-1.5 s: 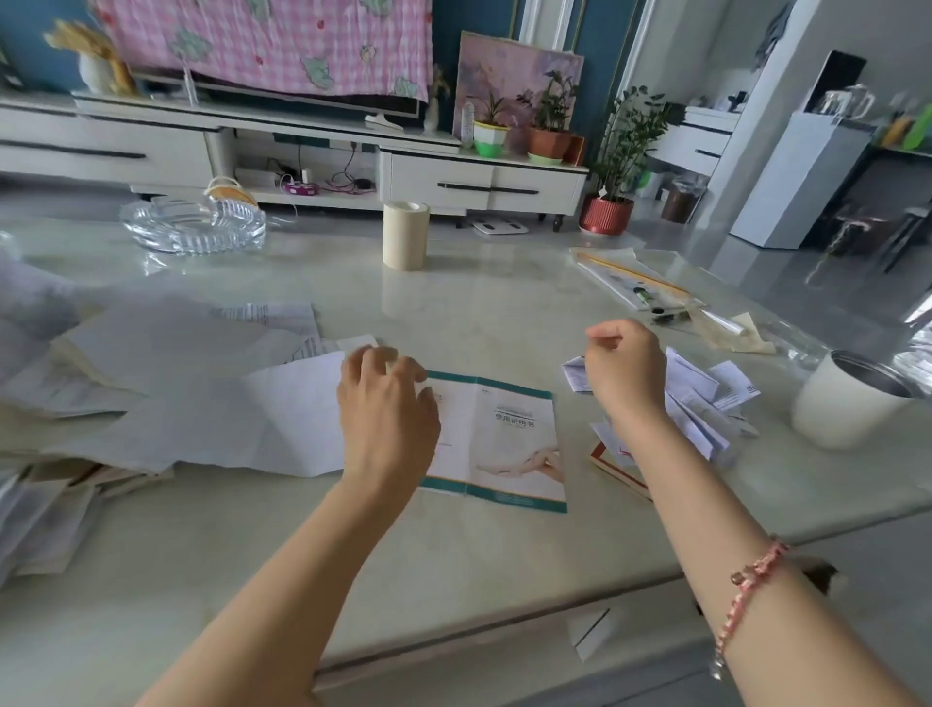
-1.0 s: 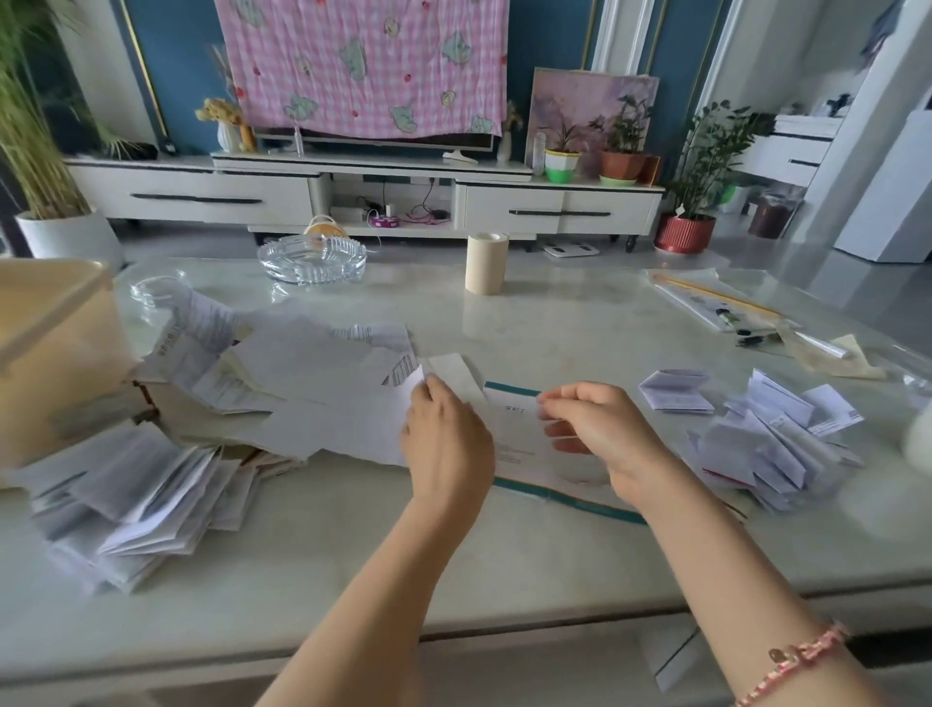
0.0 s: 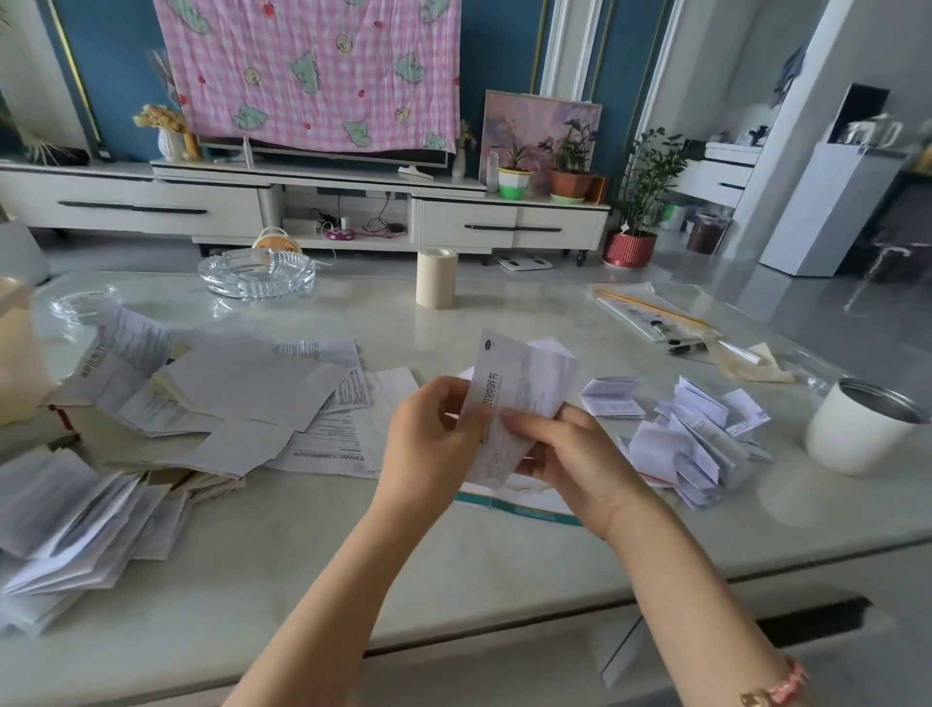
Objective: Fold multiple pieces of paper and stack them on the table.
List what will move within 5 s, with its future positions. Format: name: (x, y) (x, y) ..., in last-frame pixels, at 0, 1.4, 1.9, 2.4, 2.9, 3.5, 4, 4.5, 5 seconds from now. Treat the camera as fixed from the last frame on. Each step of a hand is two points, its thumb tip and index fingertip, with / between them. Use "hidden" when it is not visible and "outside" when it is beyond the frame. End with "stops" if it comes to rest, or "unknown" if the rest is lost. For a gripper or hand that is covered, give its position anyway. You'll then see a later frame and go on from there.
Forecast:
white paper leaflet with round logo: (517, 396) (521, 458) (505, 426) (469, 415) (497, 394) (430, 387) (424, 386) (509, 413) (504, 428)
left hand: (483, 401)/(495, 396) (463, 372)/(488, 426) (485, 410)/(480, 401) (429, 389)/(431, 406) (466, 364)/(497, 399) (399, 347)/(483, 377) (425, 379)/(437, 385) (461, 373)/(498, 399) (491, 403)/(489, 422)
right hand: (499, 415)/(485, 401) (515, 422)/(514, 427) (519, 389)/(513, 407) (501, 460)/(487, 372) (518, 370)/(502, 377) (434, 433)/(424, 409) (487, 399)/(502, 368) (500, 400)/(504, 393) (501, 403)/(503, 399)

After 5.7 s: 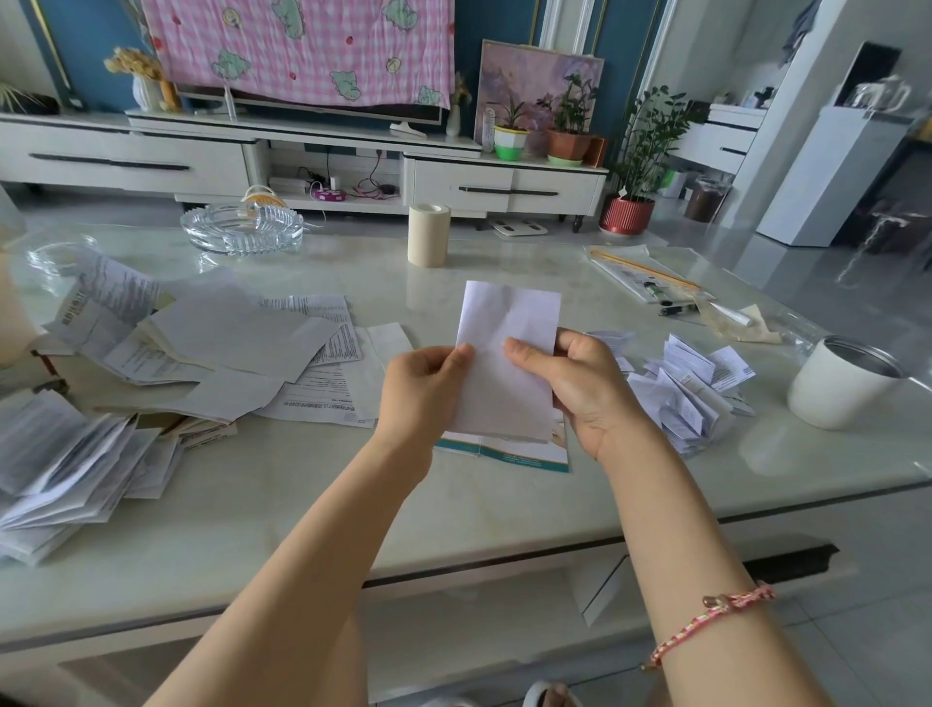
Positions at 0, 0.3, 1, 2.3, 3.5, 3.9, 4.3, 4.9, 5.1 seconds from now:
white paper leaflet with round logo: (505, 364) (516, 434) (529, 426) (511, 392) (488, 388) (499, 381) (487, 363) (518, 321) (593, 284)
left hand: (466, 344)/(473, 378) (490, 383)/(482, 413) (469, 380)/(464, 407) (490, 356)/(502, 381) (448, 316)/(436, 382) (462, 319)/(453, 383) (439, 331)/(455, 370) (443, 327)/(464, 341) (462, 345)/(477, 336)
right hand: (501, 345)/(506, 342) (506, 356)/(510, 339) (545, 351)/(558, 371) (533, 385)/(510, 384) (482, 323)/(518, 384) (530, 313)/(551, 380) (521, 317)/(503, 371) (544, 326)/(539, 327) (617, 281)/(628, 273)

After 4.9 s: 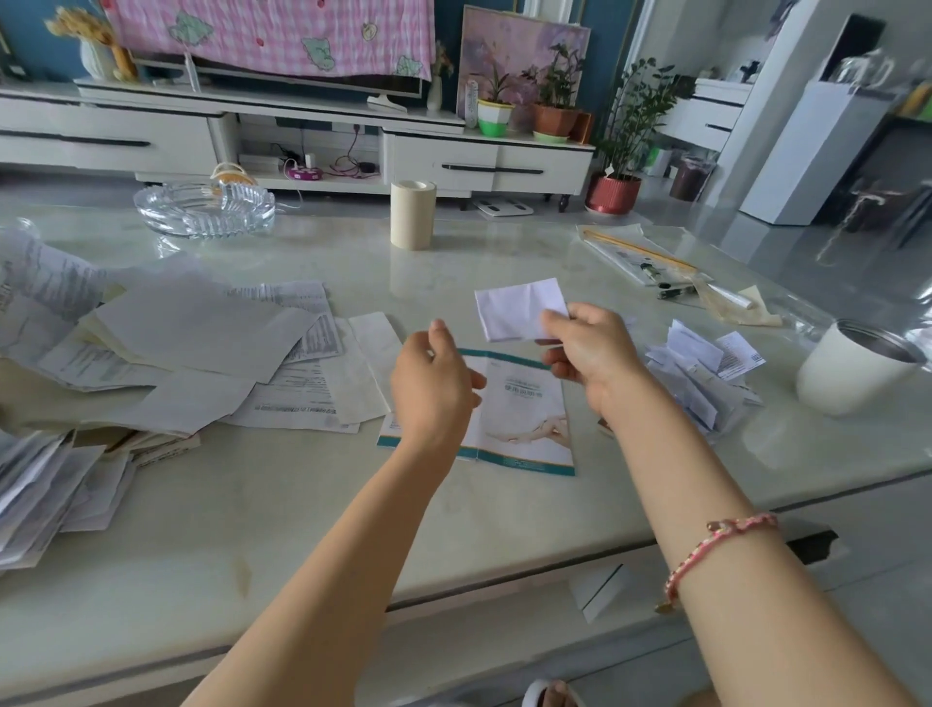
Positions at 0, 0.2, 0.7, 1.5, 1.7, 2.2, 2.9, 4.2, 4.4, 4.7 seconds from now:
white paper leaflet with round logo: (520, 311) (599, 268) (589, 349) (584, 314) stops
small cream paper leaflet: (361, 364) (361, 364) (361, 364) (361, 364) (362, 341) (394, 352) (469, 344) (485, 385) (466, 368) (464, 369)
left hand: (435, 319)/(459, 334) (456, 339)/(473, 328) (486, 337)/(503, 330) (403, 352)/(415, 357) (388, 384)/(377, 365) (429, 378)/(419, 376) (446, 333)/(452, 354) (456, 374)/(469, 372) (438, 359)/(450, 358) (439, 369)/(457, 371)
right hand: (546, 315)/(540, 317) (623, 263)/(634, 255) (612, 342)/(620, 322) (503, 315)/(478, 309) (469, 336)/(442, 332) (495, 358)/(475, 353) (501, 337)/(493, 340) (506, 358)/(477, 354) (477, 338)/(472, 362) (472, 370)/(482, 361)

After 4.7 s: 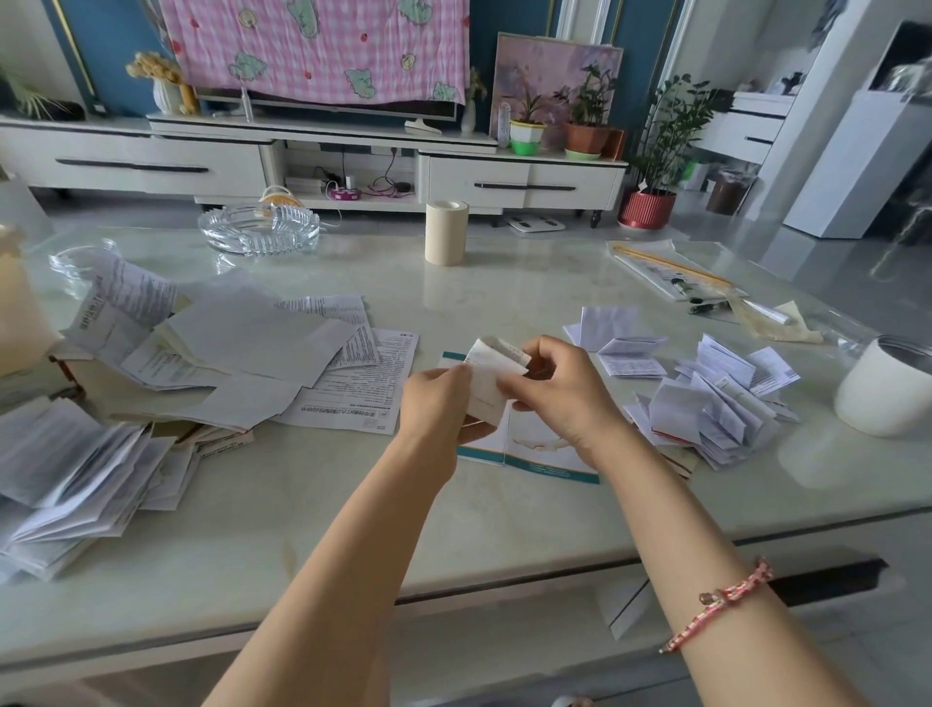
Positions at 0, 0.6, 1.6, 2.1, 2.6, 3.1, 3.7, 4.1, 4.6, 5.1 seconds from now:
small cream paper leaflet: (492, 376) (482, 387) (500, 361) (512, 358) (638, 354) (658, 369) stops
teal-edged instruction pamphlet: (517, 437) (517, 437) (517, 437) (517, 437) (517, 437) (517, 437) (520, 410) (523, 398) (553, 343) (470, 367)
left hand: (469, 377)/(486, 379) (456, 355)/(471, 365) (472, 333)/(482, 375) (494, 355)/(505, 370) (501, 372)/(525, 373) (502, 401)/(480, 386) (484, 428)/(436, 390) (451, 407)/(433, 377) (573, 413)/(501, 321) (446, 329)/(470, 345)
right hand: (500, 379)/(509, 370) (495, 371)/(482, 370) (492, 362)/(503, 380) (529, 364)/(533, 378) (655, 349)/(677, 362) (653, 320)/(654, 339) (571, 379)/(575, 376) (564, 379)/(572, 380) (541, 322)/(536, 318) (457, 332)/(445, 332)

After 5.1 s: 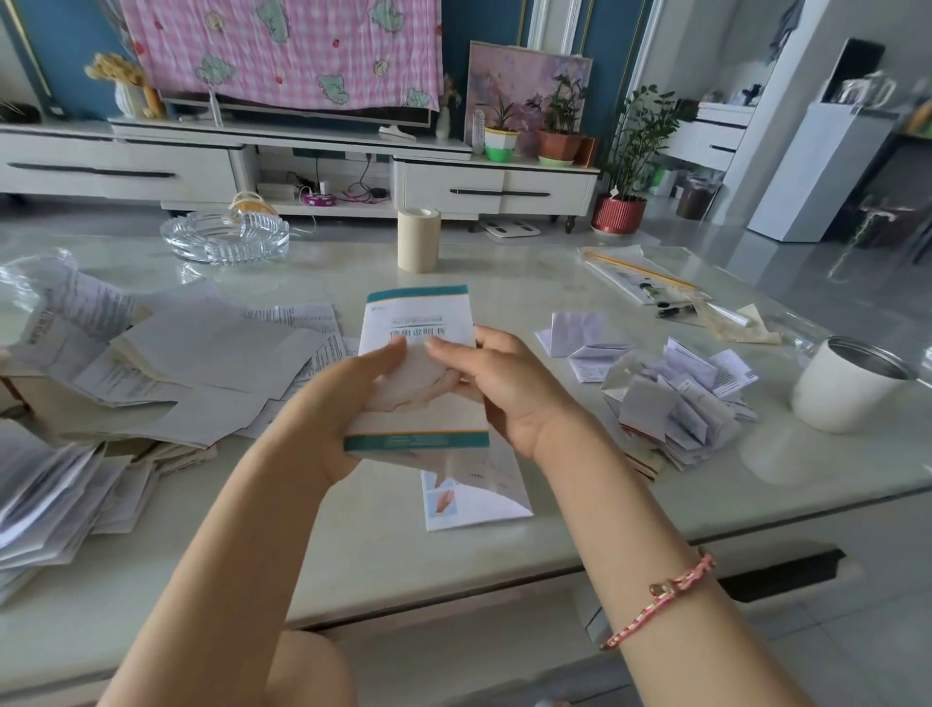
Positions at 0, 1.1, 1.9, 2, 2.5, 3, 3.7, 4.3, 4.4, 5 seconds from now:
teal-edged instruction pamphlet: (419, 382) (405, 375) (406, 375) (436, 368) (504, 391) (544, 403) stops
white leaflet with dense black print: (218, 346) (218, 346) (218, 346) (218, 346) (218, 346) (218, 346) (269, 340) (463, 357) (467, 347) (477, 363)
small plain off-white paper: (201, 415) (201, 415) (201, 415) (201, 415) (201, 415) (201, 415) (195, 410) (237, 448) stops
left hand: (412, 339)/(437, 354) (395, 317)/(425, 330) (381, 349)/(401, 354) (403, 369)/(425, 372) (350, 392)/(330, 379) (327, 392)/(287, 392) (308, 363)/(320, 367) (436, 381)/(427, 375) (442, 360)/(417, 367) (432, 359)/(448, 371)
right hand: (423, 342)/(412, 342) (422, 366)/(413, 351) (450, 405)/(461, 411) (485, 393)/(495, 402) (542, 390)/(560, 363) (475, 351)/(480, 337) (466, 389)/(458, 397) (464, 368)/(452, 361) (466, 371)/(458, 354) (482, 375)/(476, 370)

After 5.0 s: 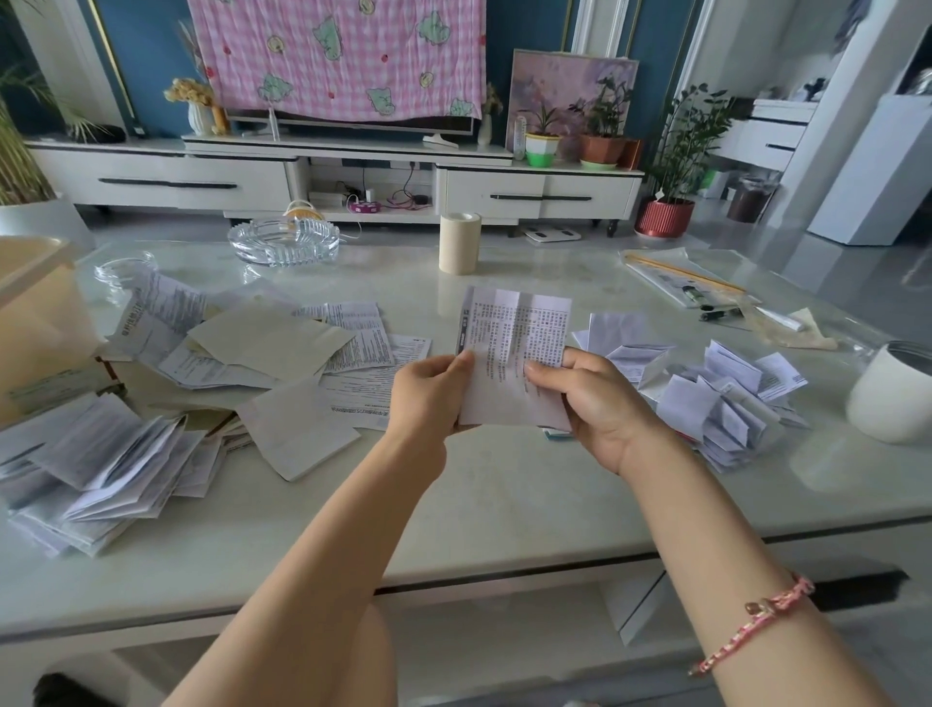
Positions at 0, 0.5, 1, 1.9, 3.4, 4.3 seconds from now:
white leaflet with dense black print: (514, 354) (501, 399) (487, 372) (497, 379) (557, 402) (578, 407)
small plain off-white paper: (296, 427) (296, 427) (296, 427) (296, 427) (296, 427) (271, 432)
left hand: (471, 351)/(486, 362) (480, 364)/(482, 368) (444, 347)/(449, 351) (472, 351)/(478, 364) (471, 389)/(487, 386) (342, 429)/(326, 405)
right hand: (518, 368)/(512, 362) (546, 394)/(521, 394) (481, 385)/(493, 367) (480, 368)/(495, 379) (565, 429)/(549, 420) (586, 374)/(568, 349)

